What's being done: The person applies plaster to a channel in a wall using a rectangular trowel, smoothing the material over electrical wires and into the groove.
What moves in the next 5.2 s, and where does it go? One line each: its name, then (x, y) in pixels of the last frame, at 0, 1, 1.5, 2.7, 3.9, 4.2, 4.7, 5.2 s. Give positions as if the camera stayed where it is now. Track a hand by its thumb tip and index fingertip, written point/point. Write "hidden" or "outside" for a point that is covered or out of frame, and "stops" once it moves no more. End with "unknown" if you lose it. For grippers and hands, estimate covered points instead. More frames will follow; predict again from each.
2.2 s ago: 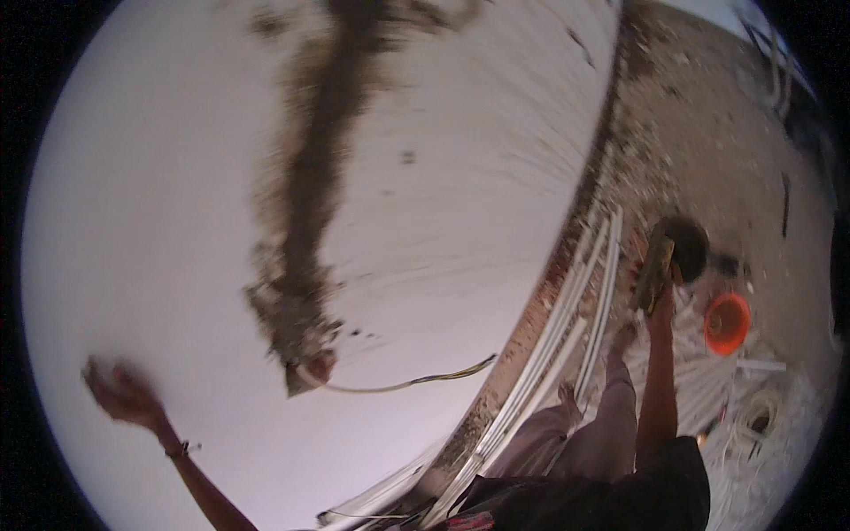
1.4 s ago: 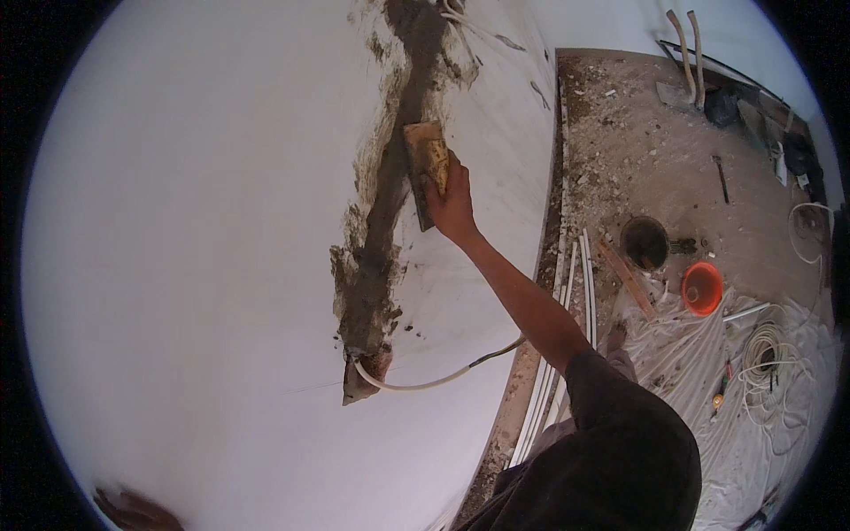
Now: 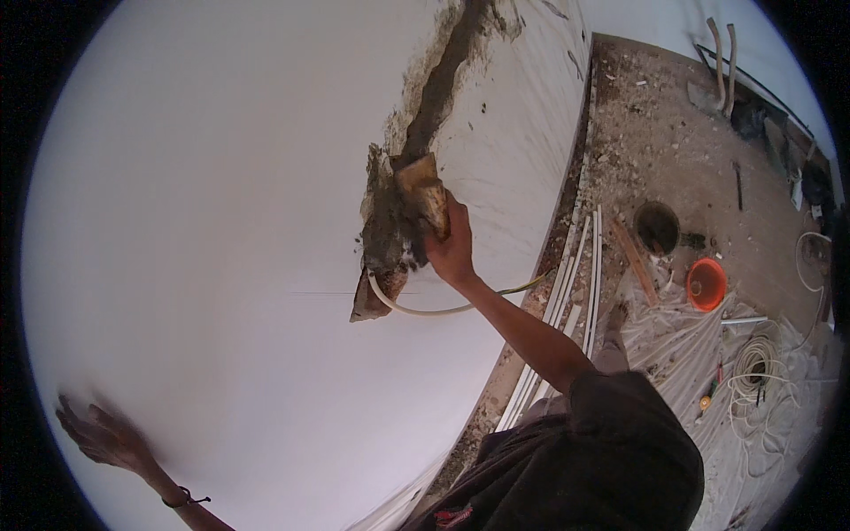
rectangular wooden plastering trowel: (422, 202) (420, 146) (377, 215) (410, 214) (421, 200) (467, 150) (449, 91) (407, 197)
right hand: (430, 224)/(444, 191) (431, 173)/(446, 141) (397, 241)/(404, 204) (410, 236)/(433, 209) (412, 215)/(442, 194) (468, 151)/(498, 138) (448, 97)/(475, 78) (411, 220)/(433, 186)

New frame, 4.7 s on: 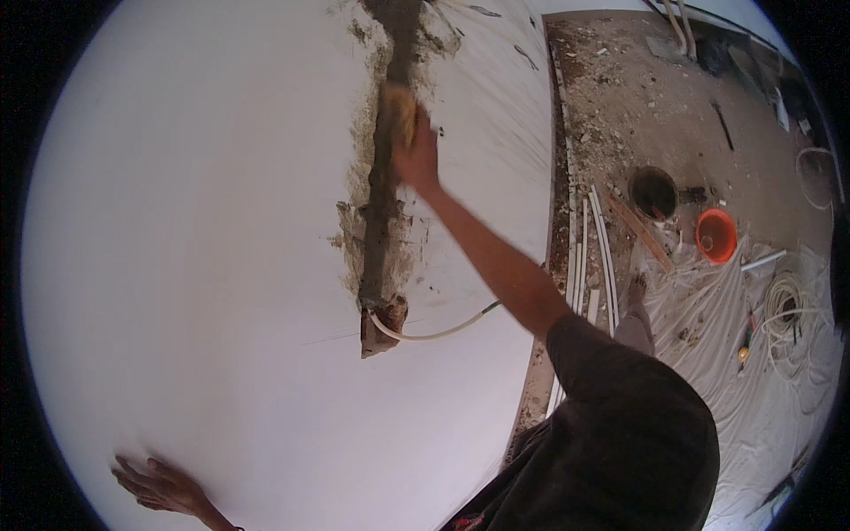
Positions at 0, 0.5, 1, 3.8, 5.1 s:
rectangular wooden plastering trowel: (400, 126) (386, 236) (406, 175) (425, 39) (640, 178)
left hand: (148, 458)/(117, 456) (145, 468)/(117, 458) (145, 474)/(118, 463) (150, 482)/(122, 469) (142, 360)/(112, 357)
right hand: (400, 132)/(420, 106) (395, 255)/(408, 220) (405, 192)/(421, 160) (408, 57)/(422, 52) (654, 161)/(637, 169)

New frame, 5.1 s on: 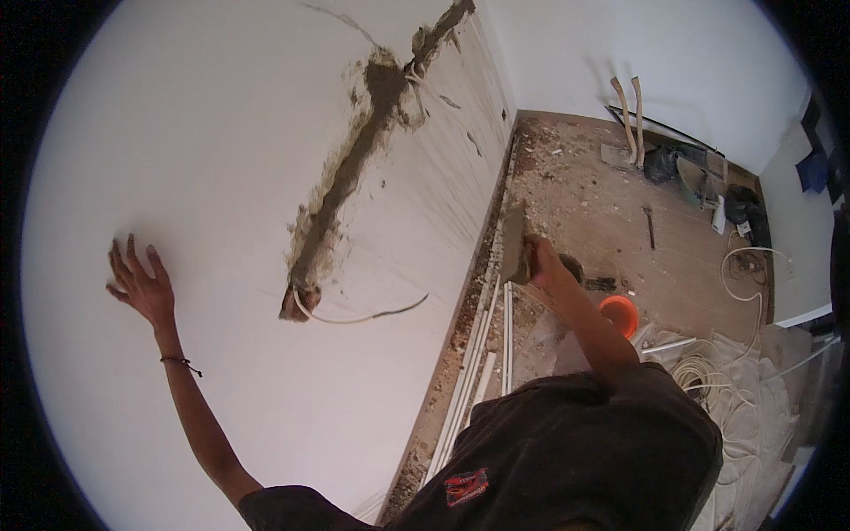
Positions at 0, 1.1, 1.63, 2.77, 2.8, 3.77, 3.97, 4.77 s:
rectangular wooden plastering trowel: (515, 244) (359, 83) (365, 56) (335, 103) (329, 110) (414, 155) (444, 231) (540, 247)
right hand: (530, 233)/(515, 238) (362, 105)/(379, 81) (362, 71)/(380, 54) (345, 121)/(359, 93) (343, 126)/(356, 97) (415, 155)/(422, 144) (436, 224)/(440, 224) (554, 247)/(545, 249)

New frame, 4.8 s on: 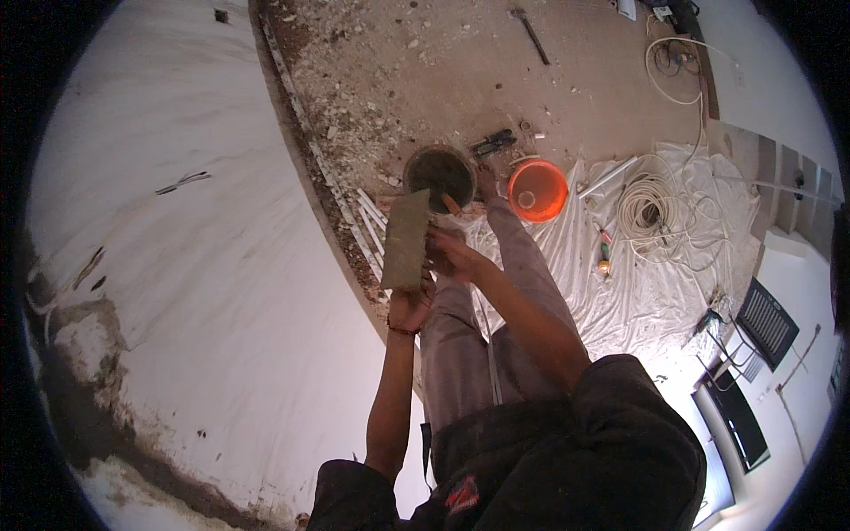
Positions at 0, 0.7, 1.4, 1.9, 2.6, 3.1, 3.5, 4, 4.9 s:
rectangular wooden plastering trowel: (406, 242) (407, 261) (409, 279) (414, 304) (391, 395) (394, 371) (362, 319) (77, 356) (84, 443)
pointed trowel with orange handle: (445, 195) (452, 188) (436, 195) (426, 221) (103, 425) (416, 286) (420, 216) stops
left hand: (395, 272)/(410, 259) (402, 277)/(405, 268) (406, 293)/(407, 284) (411, 323)/(415, 314) (377, 398)/(389, 394) (390, 384)/(399, 377) (357, 365)/(368, 345) outside unknown
right hand: (427, 232)/(414, 228) (451, 205)/(455, 193) (444, 213)/(451, 200) (450, 250)/(450, 227) (160, 450)/(143, 436) (431, 294)/(438, 274) (385, 316)/(370, 298) (89, 369)/(81, 334) (112, 446)/(85, 419)

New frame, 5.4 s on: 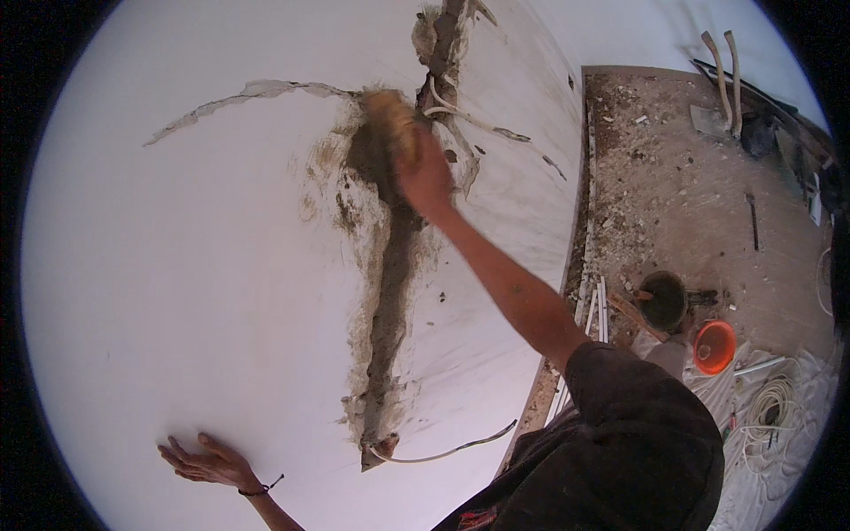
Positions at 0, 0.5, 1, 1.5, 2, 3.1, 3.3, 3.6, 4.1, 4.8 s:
rectangular wooden plastering trowel: (392, 133) (350, 182) (429, 224) (451, 225) (357, 166) (380, 367) (489, 355) (662, 291) (742, 377) (738, 427)
left hand: (198, 437)/(167, 439) (196, 442)/(168, 444) (194, 438)/(166, 439) (197, 440)/(166, 440) (199, 438)/(168, 440) (200, 439)/(171, 439) (203, 444)/(180, 438) (321, 357)/(318, 340) (630, 272)/(628, 265) (671, 341)/(658, 336)
right hand: (394, 167)/(413, 137) (375, 212)/(386, 170) (426, 232)/(447, 209) (450, 224)/(469, 206) (370, 193)/(388, 162) (402, 380)/(388, 342) (499, 360)/(494, 333) (661, 289)/(659, 284) (753, 381)/(745, 377) (740, 430)/(734, 427)

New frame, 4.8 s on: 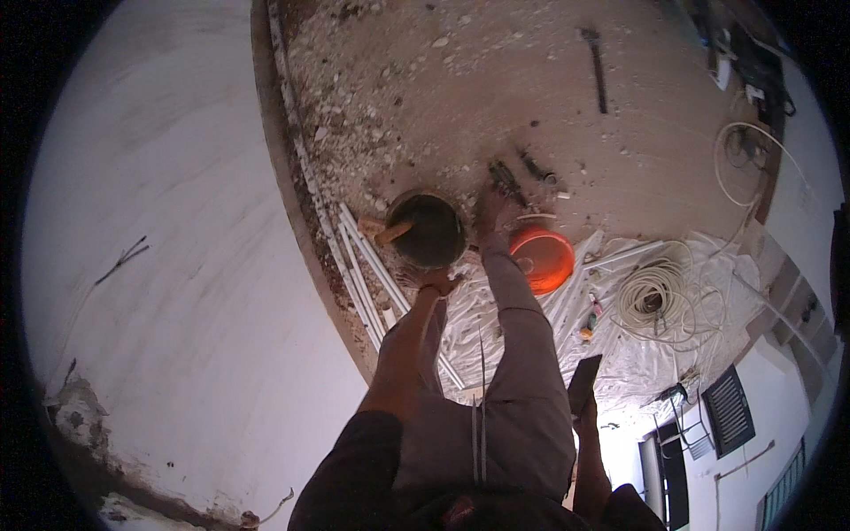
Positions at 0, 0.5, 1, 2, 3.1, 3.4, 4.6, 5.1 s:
rectangular wooden plastering trowel: (584, 384) (589, 361) (614, 304) hidden hidden hidden hidden hidden
black bucket of plaster: (426, 230) (420, 179) (392, 66) (418, 62) stops
left hand: (460, 276)/(443, 262) (425, 177)/(412, 203) (422, 58)/(423, 86) unknown
right hand: (588, 389)/(579, 382) (597, 359)/(588, 350) (622, 288)/(610, 280) unknown

